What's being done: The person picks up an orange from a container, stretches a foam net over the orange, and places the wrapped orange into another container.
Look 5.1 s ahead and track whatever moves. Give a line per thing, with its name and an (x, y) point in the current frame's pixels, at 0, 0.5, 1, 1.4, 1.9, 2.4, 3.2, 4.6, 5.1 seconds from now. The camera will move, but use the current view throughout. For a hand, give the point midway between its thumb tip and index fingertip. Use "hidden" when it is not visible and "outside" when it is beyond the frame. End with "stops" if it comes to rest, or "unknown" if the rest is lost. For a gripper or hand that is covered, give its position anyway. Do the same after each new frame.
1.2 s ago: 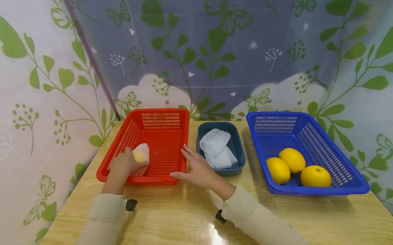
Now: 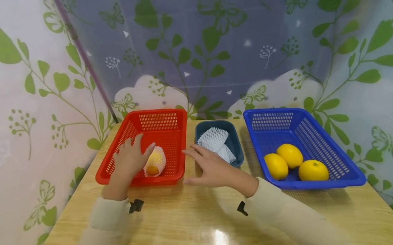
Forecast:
yellow orange: (290, 156) (290, 156) (290, 156) (290, 156) (290, 156) (290, 156) (289, 156) (287, 142) (276, 140)
left hand: (151, 140) (175, 141) (216, 150) (244, 161) (265, 168) unknown
right hand: (184, 163) (219, 149) (244, 139) (261, 135) (272, 139) (274, 146) (280, 148) (279, 138) (270, 136)

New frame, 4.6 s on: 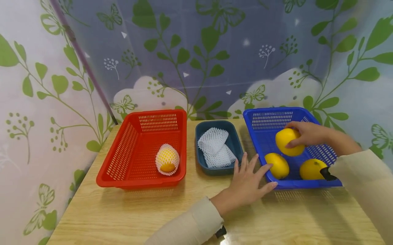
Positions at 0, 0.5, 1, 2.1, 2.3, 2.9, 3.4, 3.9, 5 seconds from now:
yellow orange: (289, 142) (278, 140) (236, 150) (214, 161) (213, 161) (215, 158) (214, 161) (212, 163) (217, 187)
right hand: (280, 137) (271, 136) (235, 150) (221, 147) (218, 151) (220, 152) (218, 160) (217, 156) (218, 179)

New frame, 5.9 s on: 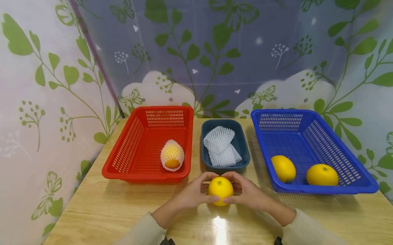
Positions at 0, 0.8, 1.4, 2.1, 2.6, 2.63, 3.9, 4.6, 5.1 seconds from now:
white foam net: (219, 138) (219, 138) (219, 138) (219, 138) (211, 140) (211, 140) (217, 138) (216, 134) (224, 144)
right hand: (220, 184) (223, 172) (218, 140) (214, 139) (217, 143) (217, 143) (215, 137) (225, 129) (232, 139)

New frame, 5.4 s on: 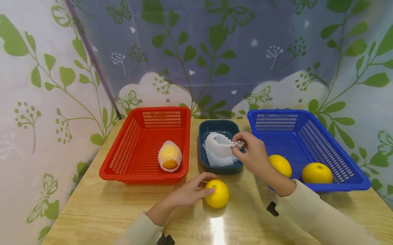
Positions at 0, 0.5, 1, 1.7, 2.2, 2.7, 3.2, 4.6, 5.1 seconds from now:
white foam net: (220, 144) (220, 151) (219, 157) (216, 169) (213, 175) (219, 173) (219, 186) (215, 190) (216, 191)
left hand: (215, 179) (205, 156) (207, 157) (211, 159) (213, 164) (207, 168) (205, 179) (203, 184) (205, 187)
right hand: (231, 144) (234, 154) (231, 161) (227, 150) (223, 159) (225, 163) (228, 177) (226, 181) (226, 184)

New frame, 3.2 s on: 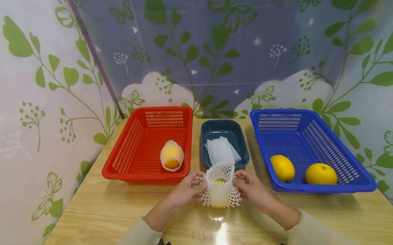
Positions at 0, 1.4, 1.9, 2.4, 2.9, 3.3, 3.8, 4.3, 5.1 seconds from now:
yellow orange: (219, 193) (218, 194) (218, 193) (221, 183) (223, 166) stops
white foam net: (221, 186) (217, 190) (218, 191) (220, 180) (224, 161) (223, 161) (223, 162) (225, 162) (224, 166)
left hand: (207, 178) (205, 184) (207, 187) (209, 176) (210, 158) stops
right hand: (230, 177) (228, 181) (228, 184) (230, 175) (231, 158) (232, 156) (232, 158) (234, 156) (234, 160)

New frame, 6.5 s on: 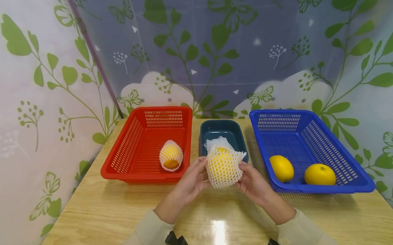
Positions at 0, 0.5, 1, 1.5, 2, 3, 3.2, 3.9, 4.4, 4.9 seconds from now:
yellow orange: (222, 166) (227, 165) (226, 164) (225, 164) (218, 167) (219, 173) (221, 176) (222, 175) (221, 174) (212, 167)
white foam net: (224, 168) (226, 168) (228, 170) (225, 169) (219, 171) (220, 176) (222, 177) (222, 176) (221, 175) (212, 168)
left hand: (209, 157) (211, 161) (210, 155) (212, 156) (211, 158) (216, 164) (219, 167) (217, 165) (217, 165) (208, 156)
right hand: (233, 159) (237, 160) (236, 160) (234, 162) (231, 161) (228, 168) (228, 169) (230, 169) (225, 168) (219, 159)

